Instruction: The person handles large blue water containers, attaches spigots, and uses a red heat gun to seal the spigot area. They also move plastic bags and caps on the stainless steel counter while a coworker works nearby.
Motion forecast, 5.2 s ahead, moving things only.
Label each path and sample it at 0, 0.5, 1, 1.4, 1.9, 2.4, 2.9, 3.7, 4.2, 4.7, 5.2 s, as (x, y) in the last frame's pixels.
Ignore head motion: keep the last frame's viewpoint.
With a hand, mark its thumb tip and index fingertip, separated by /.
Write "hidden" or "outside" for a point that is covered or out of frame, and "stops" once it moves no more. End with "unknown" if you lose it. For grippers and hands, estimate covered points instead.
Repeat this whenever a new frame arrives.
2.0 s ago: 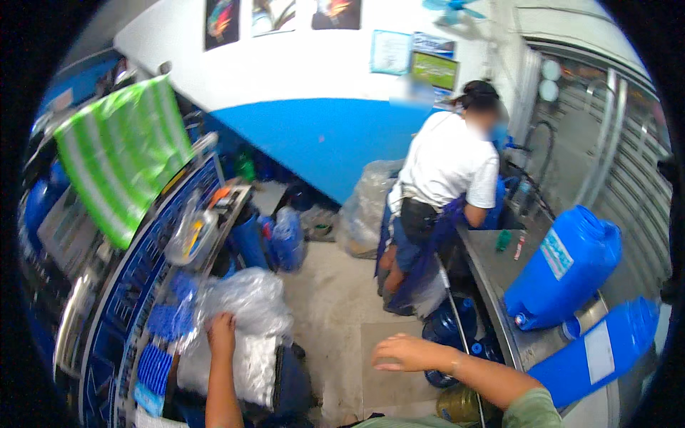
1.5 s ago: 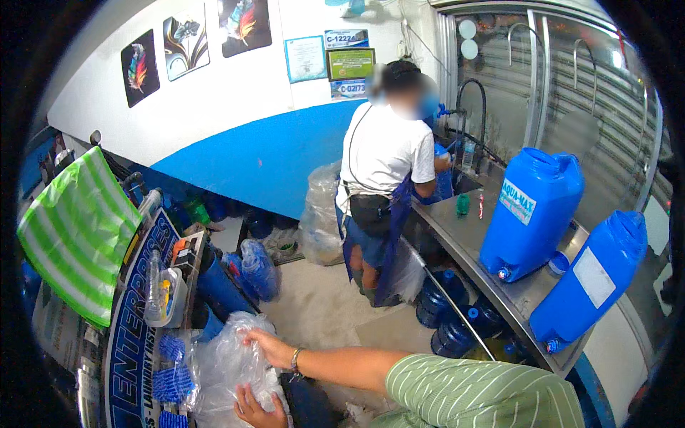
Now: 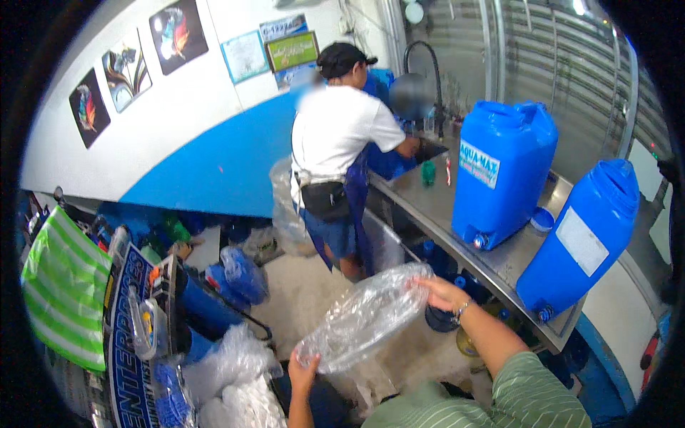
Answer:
clear plastic bag: (364, 318) (380, 325) (385, 321) (389, 309) (377, 316) (283, 362) (246, 351) (228, 369) (222, 374) (220, 367) (229, 353)
left hand: (320, 357)/(301, 344) (336, 376)/(333, 362) (340, 343)/(331, 330) (310, 335)/(317, 321) (311, 337)/(307, 333) (224, 400)/(220, 398) (221, 389)/(211, 381) (228, 399)/(220, 396) outside (245, 412)/(224, 402) (239, 399)/(219, 390)
right hand: (415, 281)/(406, 283) (432, 285)/(423, 282) (426, 291)/(423, 288) (453, 273)/(443, 279) (439, 277)/(424, 283) (313, 304)/(303, 316) (270, 305)/(261, 314) (242, 351)/(252, 355) (223, 330)/(229, 333) (225, 346)/(233, 344) (409, 342)/(411, 332)

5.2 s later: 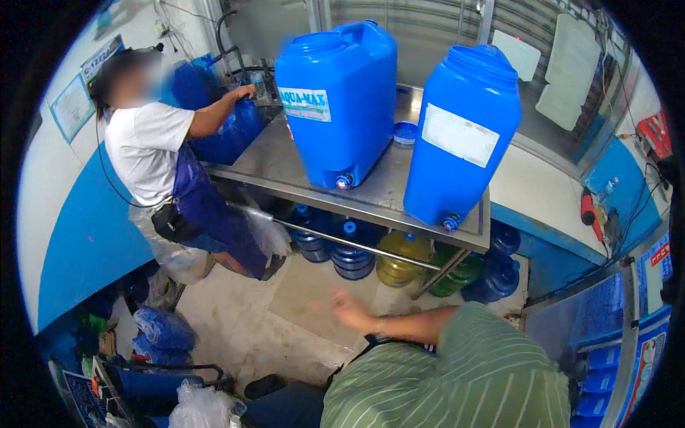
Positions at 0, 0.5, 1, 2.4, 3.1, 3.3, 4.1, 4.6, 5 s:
clear plastic bag: (201, 407) (201, 407) (201, 407) (214, 417) (221, 422) (216, 422) (207, 420) stops
left hand: outside outside outside outside outside outside outside outside (322, 326)/(310, 315)
right hand: (331, 313)/(327, 302) (457, 244)/(459, 219) (470, 246)/(470, 230) (194, 379)/(194, 377) (223, 374)/(227, 368) outside/(248, 427) outside (281, 382)/(275, 376) (429, 288)/(429, 283)

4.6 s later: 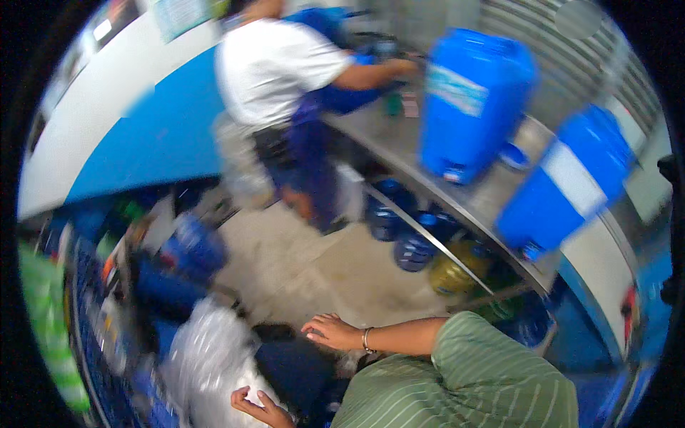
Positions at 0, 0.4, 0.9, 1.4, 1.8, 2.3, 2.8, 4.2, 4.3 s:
blue water container with blank white label: (567, 182) (567, 182) (567, 182) (567, 182) (567, 182) (567, 182) (567, 178) (582, 191) (582, 192)
left hand: (259, 389)/(246, 387) (388, 299)/(382, 283) (501, 248)/(498, 249) (495, 246)/(497, 248) (494, 247)/(492, 248) (505, 267)/(500, 262) (504, 265)/(505, 258) (484, 233)/(474, 218) (478, 222)/(467, 206)
right hand: (312, 336)/(308, 328) (482, 305)/(483, 301) (515, 365)/(510, 364) (527, 348)/(523, 345) (529, 347)/(526, 344) (527, 301)/(529, 289) (518, 281)/(521, 271) (610, 194)/(635, 172) (612, 197)/(636, 176)

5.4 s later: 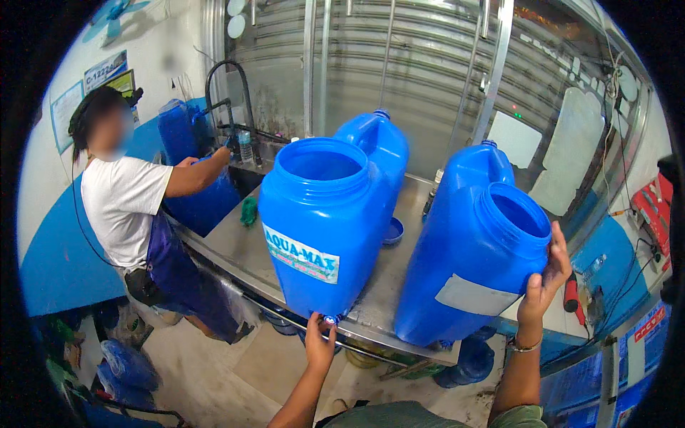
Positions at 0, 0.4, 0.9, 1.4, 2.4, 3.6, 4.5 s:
blue water container with blank white label: (476, 251) (477, 248) (434, 246) (400, 228) (333, 276) (308, 286) (338, 279)
round blue container lid: (393, 230) (393, 230) (393, 230) (393, 230) (393, 230) (389, 226) (441, 234)
left hand: (334, 327)/(319, 312) (332, 326)/(317, 312) (323, 324)/(304, 314) (336, 348)/(311, 329) (402, 364)/(323, 372) (409, 368)/(334, 379) (386, 380)/(337, 386)
right hand: (534, 276)/(551, 240) (559, 255)/(543, 228) (471, 273)/(453, 267) (453, 245)/(436, 244) (422, 213)/(418, 213) (382, 246)/(378, 245) (431, 253)/(423, 247)

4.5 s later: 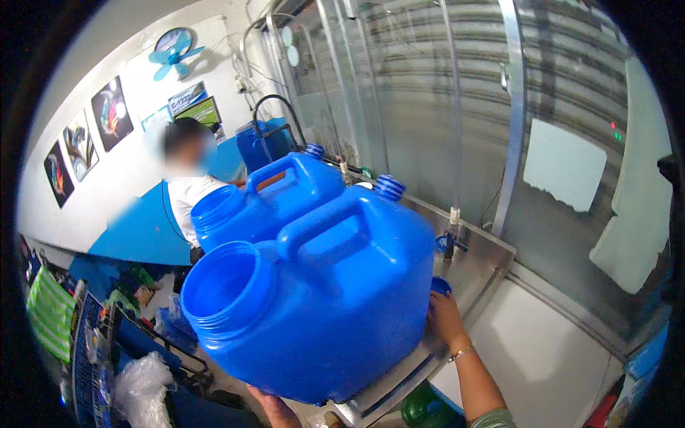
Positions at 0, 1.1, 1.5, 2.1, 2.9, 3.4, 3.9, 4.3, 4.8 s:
blue water container with blank white label: (321, 300) (358, 318) (360, 317) (360, 328) (360, 328) (345, 328) (329, 320) (321, 321) (318, 316)
blue Aqua-Max water container: (262, 203) (262, 203) (262, 203) (308, 243) (255, 252) (271, 247) (277, 249) (290, 259) (286, 257)
left hand: (268, 387)/(250, 371) (290, 396)/(294, 383) (290, 390)/(295, 379) (279, 401)/(281, 390) (279, 385)/(276, 365) (296, 324)/(264, 278) (292, 313)/(276, 283) (303, 324)/(286, 290) (286, 370)/(286, 363)
right hand: (424, 305)/(423, 296) (446, 161)/(448, 163) (442, 166)/(449, 175) (350, 134)/(358, 130) (256, 192)/(275, 174) (288, 348)/(262, 291) (281, 317)/(263, 276) (287, 315)/(268, 271) (322, 410)/(319, 404)

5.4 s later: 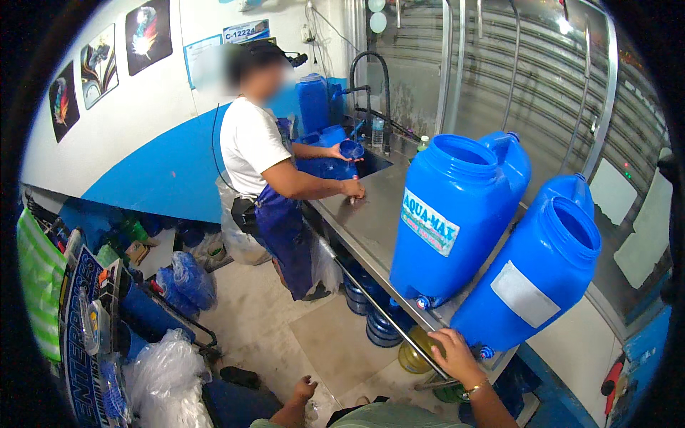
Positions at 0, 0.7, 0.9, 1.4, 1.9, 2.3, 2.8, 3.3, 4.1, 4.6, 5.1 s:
round blue lid with white rim: hidden hidden hidden (430, 202) (430, 202) (430, 202) (430, 202) (430, 202) (445, 199) (460, 210) (460, 210)
left hand: (316, 383)/(308, 377) (300, 390)/(294, 383) (304, 380)/(300, 375) (309, 357)/(310, 355) (309, 363)/(313, 360) (310, 362)/(311, 357) (342, 299)/(344, 289) (421, 247)/(424, 225) (445, 226)/(454, 212) (373, 262)/(379, 253) (342, 307)/(348, 299)
right hand: (436, 349)/(433, 335) (434, 351)/(431, 346) (436, 351)/(433, 348) (440, 342)/(447, 334) (438, 341)/(446, 335) (434, 343)/(444, 333) (432, 346)/(442, 334) (428, 356)/(438, 341) (427, 359)/(434, 349) (427, 357)/(438, 343) (431, 352)/(442, 338)

